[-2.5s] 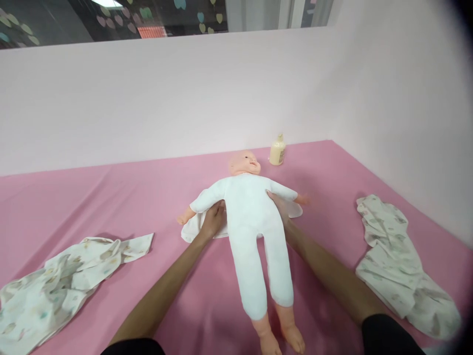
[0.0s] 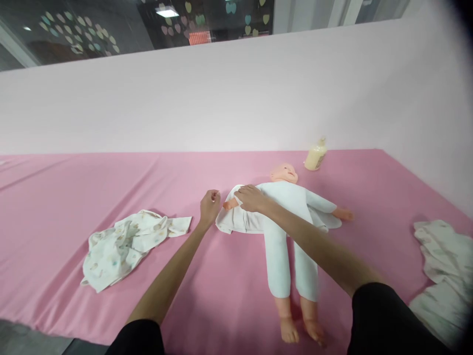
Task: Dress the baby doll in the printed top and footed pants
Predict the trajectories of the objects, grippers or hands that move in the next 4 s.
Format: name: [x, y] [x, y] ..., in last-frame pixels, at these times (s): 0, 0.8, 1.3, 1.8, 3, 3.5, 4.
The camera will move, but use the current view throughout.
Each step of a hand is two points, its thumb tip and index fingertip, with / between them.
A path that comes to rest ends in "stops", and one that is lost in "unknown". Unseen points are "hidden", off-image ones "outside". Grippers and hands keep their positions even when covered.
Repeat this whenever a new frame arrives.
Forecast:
white printed baby top: [253, 221] [249, 215] [254, 211] [256, 206] [263, 196] [305, 211] hidden
left hand: [219, 196]/[219, 194] [229, 178]/[224, 180] [264, 178]/[260, 180] [263, 175]/[257, 180] [324, 200]/[323, 191] [324, 193]/[323, 184] [323, 192]/[325, 182]

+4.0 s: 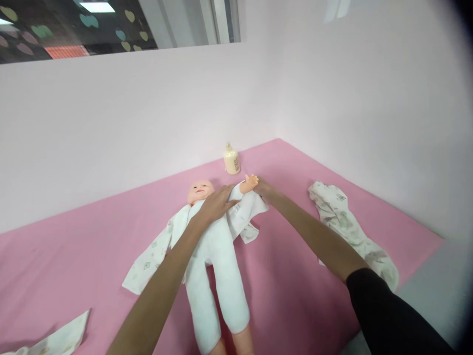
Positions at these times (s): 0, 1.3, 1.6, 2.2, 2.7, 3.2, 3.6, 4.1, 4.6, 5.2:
white printed baby top: hidden hidden hidden [238, 217] [243, 216] [245, 216] [244, 218] [243, 216] [231, 214] [228, 207]
left hand: [238, 200]/[238, 189] [237, 198]/[235, 186] [241, 194]/[238, 187] [244, 194]/[241, 186] [246, 199]/[239, 195] [245, 205]/[243, 200] [247, 205]/[243, 199] [236, 207]/[237, 199] [228, 201]/[230, 199] [212, 195]/[214, 195]

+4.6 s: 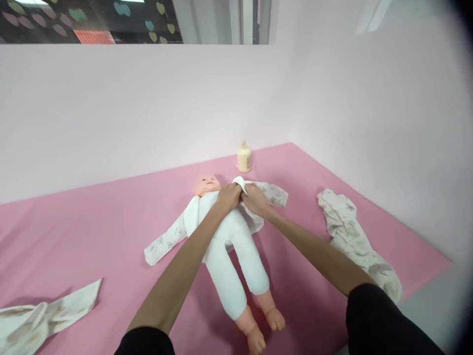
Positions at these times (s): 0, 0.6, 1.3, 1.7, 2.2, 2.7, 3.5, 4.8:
white printed baby top: [241, 208] [238, 201] [229, 213] [227, 216] [216, 211] [223, 223] stops
left hand: [239, 195]/[240, 195] [225, 188]/[226, 189] [195, 216]/[186, 212] [199, 215]/[196, 223] [223, 225]/[227, 223] [213, 213]/[217, 220] [209, 194]/[205, 197] [208, 200]/[210, 199]
right hand: [245, 192]/[243, 194] [247, 212]/[241, 205] [225, 224]/[229, 222] [225, 205]/[232, 197] [228, 194]/[232, 190] [226, 193]/[229, 195] [220, 186]/[221, 189] [209, 194]/[220, 198]

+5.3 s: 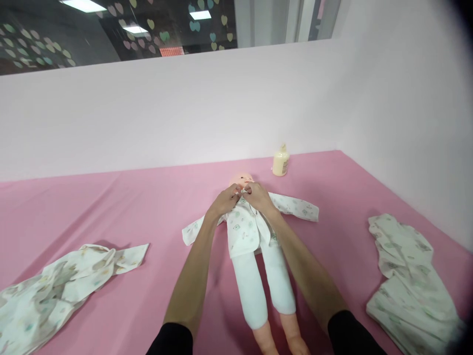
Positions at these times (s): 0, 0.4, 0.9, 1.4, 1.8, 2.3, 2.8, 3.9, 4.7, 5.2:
right hand: [245, 192]/[244, 194] [245, 193]/[242, 193] [242, 195]/[243, 193] [247, 195]/[244, 186] [252, 196]/[253, 189] [253, 187]/[256, 193] [249, 185]/[250, 191] [244, 186]/[247, 190] stops

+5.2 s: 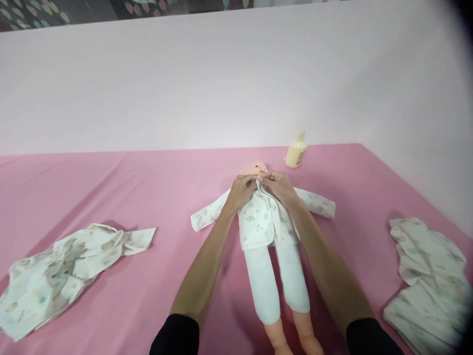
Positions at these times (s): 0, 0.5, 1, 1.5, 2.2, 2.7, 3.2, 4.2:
left hand: [256, 182]/[264, 182] [254, 178]/[257, 186] [253, 180]/[258, 185] [254, 181]/[257, 184] [263, 206]/[260, 201] [266, 199]/[264, 196] [265, 191]/[265, 192] [261, 191]/[263, 193]
right hand: [258, 178]/[260, 180] [256, 182]/[255, 181] [258, 182]/[257, 183] [263, 181]/[260, 184] [266, 203]/[266, 193] [275, 193]/[273, 187] [275, 188]/[276, 190] [265, 191]/[269, 196]

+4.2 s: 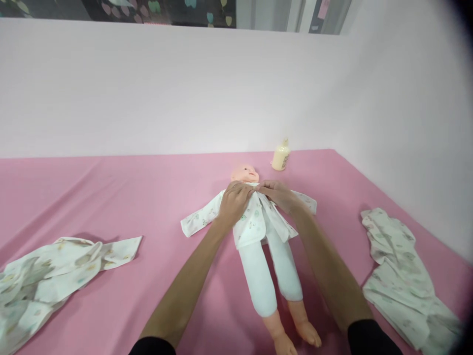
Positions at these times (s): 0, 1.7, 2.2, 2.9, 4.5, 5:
left hand: [252, 191]/[254, 193] [252, 192]/[254, 189] [253, 193]/[255, 191] [253, 192]/[254, 195] [250, 190]/[249, 193] [253, 213]/[250, 210]

